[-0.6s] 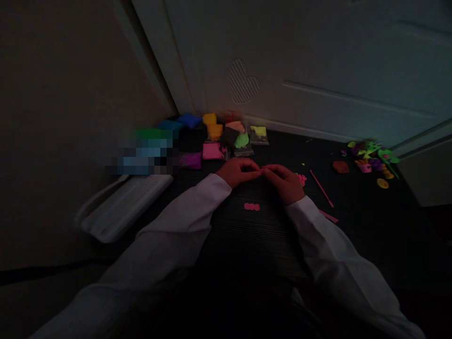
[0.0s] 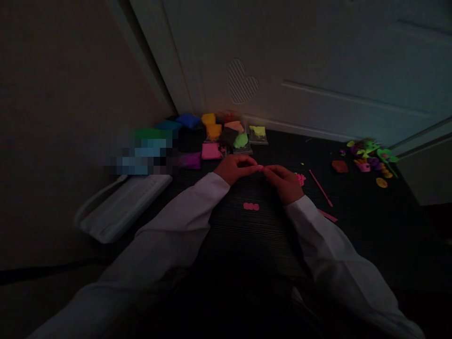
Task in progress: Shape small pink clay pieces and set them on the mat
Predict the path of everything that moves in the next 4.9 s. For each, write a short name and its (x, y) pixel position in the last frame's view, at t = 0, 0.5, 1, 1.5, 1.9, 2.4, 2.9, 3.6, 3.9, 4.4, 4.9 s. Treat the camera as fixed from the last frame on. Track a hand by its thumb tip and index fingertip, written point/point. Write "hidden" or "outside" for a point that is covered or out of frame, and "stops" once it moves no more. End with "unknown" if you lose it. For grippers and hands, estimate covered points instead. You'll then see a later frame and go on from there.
small pink clay disc: (260, 168) (262, 168) (260, 169) (262, 169) (262, 171) (262, 171) (262, 169) (261, 171) (265, 194) (261, 207) (261, 207)
left hand: (260, 169)/(259, 169) (261, 172)/(260, 168) (261, 173)/(260, 171) (261, 171)/(260, 170) (261, 172)/(260, 171) (260, 172)/(260, 171) (261, 171)/(260, 169) (260, 172)/(260, 170) (252, 172)/(254, 171) (247, 187)/(251, 185) (247, 187)/(251, 186)
right hand: (265, 170)/(262, 171) (264, 171)/(261, 172) (264, 171)/(263, 173) (264, 172)/(263, 173) (264, 172)/(264, 172) (264, 172)/(263, 173) (266, 170)/(265, 172) (266, 171)/(265, 174) (269, 193)/(268, 195) (267, 206)/(266, 206) (265, 206)/(265, 206)

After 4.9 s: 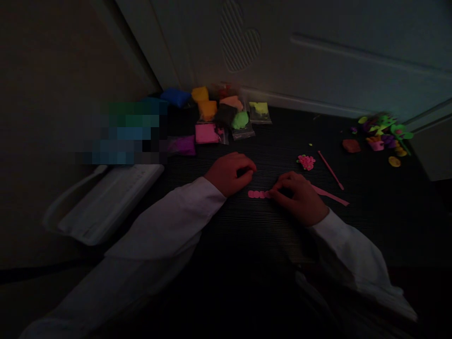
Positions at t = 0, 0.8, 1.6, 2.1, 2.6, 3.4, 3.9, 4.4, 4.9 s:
left hand: (252, 173)/(256, 172) (253, 175)/(257, 174) (260, 192)/(264, 196) (260, 194)/(264, 197) (262, 195)/(267, 197) (263, 195)/(270, 196) (264, 193)/(266, 192) (264, 196)/(269, 194) (263, 196)/(270, 195)

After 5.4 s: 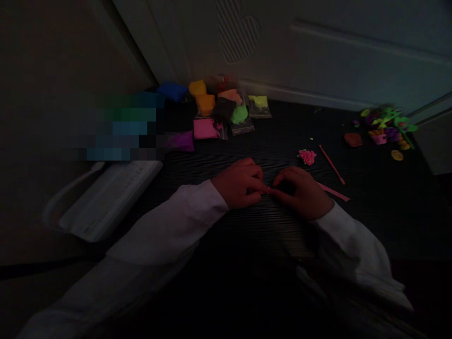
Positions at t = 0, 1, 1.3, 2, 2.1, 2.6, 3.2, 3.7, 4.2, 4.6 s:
left hand: (261, 193)/(270, 193) (264, 192)/(270, 192) (262, 192)/(270, 192) (262, 191)/(270, 192) (262, 192)/(270, 192) (262, 191)/(270, 191) (264, 185)/(269, 184) (258, 179)/(266, 179) (263, 192)/(270, 192) (263, 192)/(271, 192)
right hand: (273, 192)/(275, 186) (285, 203)/(276, 198) (283, 203)/(272, 195) (282, 202)/(271, 193) (282, 203)/(271, 193) (282, 203)/(270, 193) (282, 204)/(269, 192) (285, 202)/(273, 195) (283, 200)/(273, 191) (283, 199)/(272, 188)

